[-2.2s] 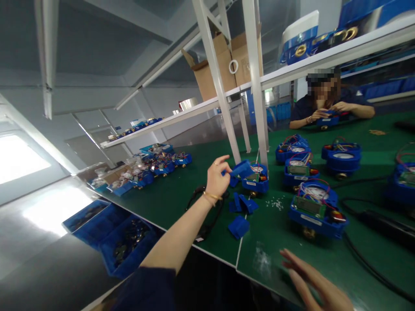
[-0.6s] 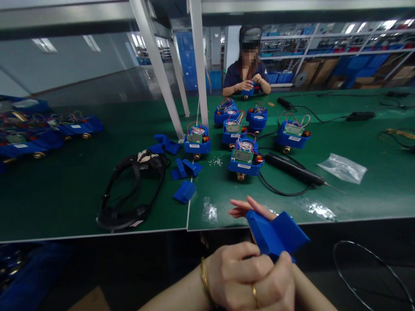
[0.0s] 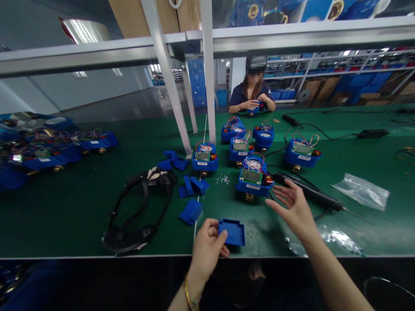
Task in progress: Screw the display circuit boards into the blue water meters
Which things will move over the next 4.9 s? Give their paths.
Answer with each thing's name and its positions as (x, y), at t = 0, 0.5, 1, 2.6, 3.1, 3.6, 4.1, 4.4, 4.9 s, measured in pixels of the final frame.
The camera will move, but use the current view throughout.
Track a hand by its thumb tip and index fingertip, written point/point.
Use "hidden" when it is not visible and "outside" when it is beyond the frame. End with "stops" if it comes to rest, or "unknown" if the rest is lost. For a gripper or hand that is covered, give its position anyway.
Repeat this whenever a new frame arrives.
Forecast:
small blue plastic tray: (231, 232) (239, 227) (238, 227) (238, 227) (228, 220) (228, 224) stops
blue water meter: (254, 179) (254, 179) (261, 184) hidden (262, 201) (264, 211) (265, 215) stops
green display circuit board: (252, 176) (252, 176) (253, 183) hidden (255, 182) (253, 186) (254, 177) (257, 177) (258, 180)
left hand: (228, 227)/(220, 226) (238, 209)/(229, 199) (245, 184)/(247, 173) (231, 204)/(245, 205) (237, 233)/(230, 205) (258, 205)/(236, 183) (243, 192)/(236, 176) (255, 181)/(255, 173) (255, 178)/(256, 180)
right hand: (268, 199)/(283, 182) (272, 177)/(273, 171) (268, 194)/(264, 192) unknown

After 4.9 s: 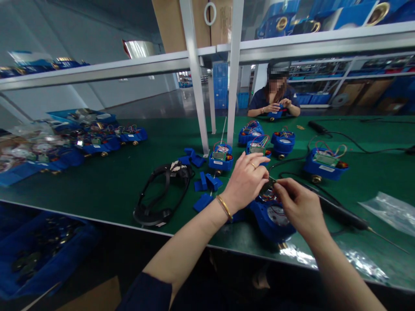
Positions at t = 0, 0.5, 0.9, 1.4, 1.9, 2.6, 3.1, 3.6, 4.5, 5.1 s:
left hand: (267, 178)/(268, 180) (266, 178)/(266, 181) (270, 192)/(261, 173) (272, 192)/(269, 172) (272, 192)/(269, 172) (273, 192)/(270, 172) (274, 193)/(272, 172) (274, 193)/(272, 172) (285, 192)/(273, 170) (279, 180)/(274, 180)
right hand: (275, 186)/(272, 187) (270, 183)/(267, 188) (275, 181)/(273, 186) (278, 182)/(278, 180) (278, 182)/(279, 180) (279, 184)/(281, 181) (279, 185)/(282, 183) (279, 185)/(282, 182) (279, 180)/(290, 188) (282, 186)/(285, 185)

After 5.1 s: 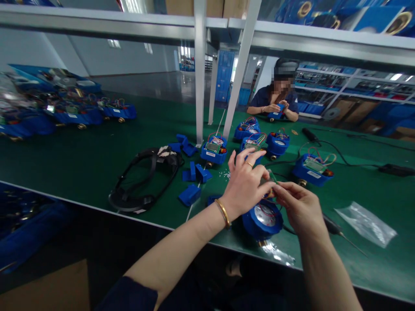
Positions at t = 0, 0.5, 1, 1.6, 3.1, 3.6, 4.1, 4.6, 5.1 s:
small blue plastic tray: (213, 201) (213, 201) (213, 201) (213, 201) (259, 165) (259, 165) (265, 163) (270, 163) (270, 162)
green display circuit board: (269, 178) (271, 179) (268, 181) (271, 179) (266, 173) (266, 173) (262, 171) stops
left hand: (271, 181)/(266, 180) (268, 182)/(267, 185) (243, 193)/(245, 197) (212, 228)/(215, 225) (256, 171)/(254, 168) (264, 175)/(257, 172) (266, 177)/(260, 171) (266, 178)/(260, 172) (262, 172)/(259, 170)
right hand: (273, 187)/(275, 186) (271, 189)/(273, 188) (276, 188)/(280, 187) (277, 189)/(283, 187) (272, 180)/(275, 182) (269, 181)/(275, 190) (271, 176)/(268, 179) (270, 179)/(270, 179) (268, 178)/(272, 168)

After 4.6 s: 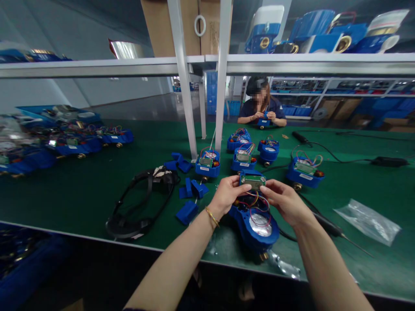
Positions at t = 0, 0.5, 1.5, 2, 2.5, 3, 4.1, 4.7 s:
small blue plastic tray: (250, 175) (249, 175) (248, 174) (249, 177) (255, 182) (255, 185) (256, 181) (258, 183)
left hand: (256, 188)/(251, 182) (252, 182)/(250, 180) (257, 181)/(251, 180) (254, 184)/(236, 166) (259, 192)/(260, 180) (257, 192)/(260, 181) (255, 188)/(252, 184) (254, 192)/(251, 191)
right hand: (260, 188)/(262, 187) (257, 187)/(261, 177) (258, 186)/(259, 184) (259, 184)/(255, 181) (267, 184)/(259, 185) (264, 188)/(258, 187) (260, 192)/(257, 187) (257, 195)/(262, 189)

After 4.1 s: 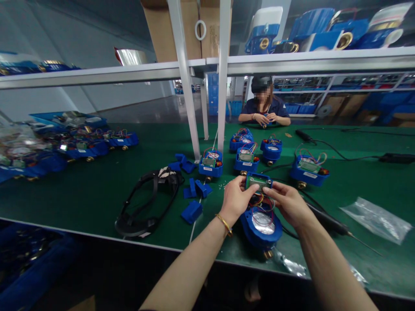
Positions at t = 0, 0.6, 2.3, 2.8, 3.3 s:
small blue plastic tray: (259, 180) (262, 182) (257, 195) (259, 197) hidden
green display circuit board: (259, 183) (262, 185) (261, 196) (263, 197) hidden
left hand: (259, 186)/(255, 183) (257, 190)/(255, 189) (257, 213)/(243, 192) (256, 213)/(243, 192) (222, 196)/(225, 192)
right hand: (263, 190)/(260, 186) (260, 194)/(265, 187) (272, 195)/(277, 198) (274, 196)/(279, 201) unknown

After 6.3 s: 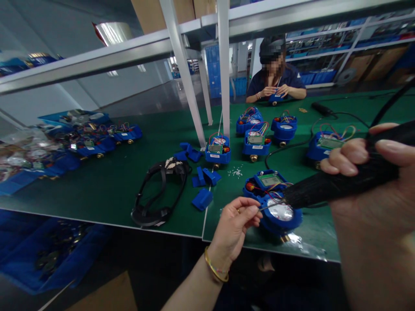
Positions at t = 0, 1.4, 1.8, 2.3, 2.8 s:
black electric screwdriver: (353, 175) (350, 96) (322, 111) (339, 99) (328, 107)
left hand: (263, 207)/(259, 206) (268, 191)/(257, 175) stops
right hand: (385, 154)/(378, 134) (311, 109)/(322, 98) (291, 121)/(301, 115) (300, 114)/(309, 102) (299, 119)/(309, 109)

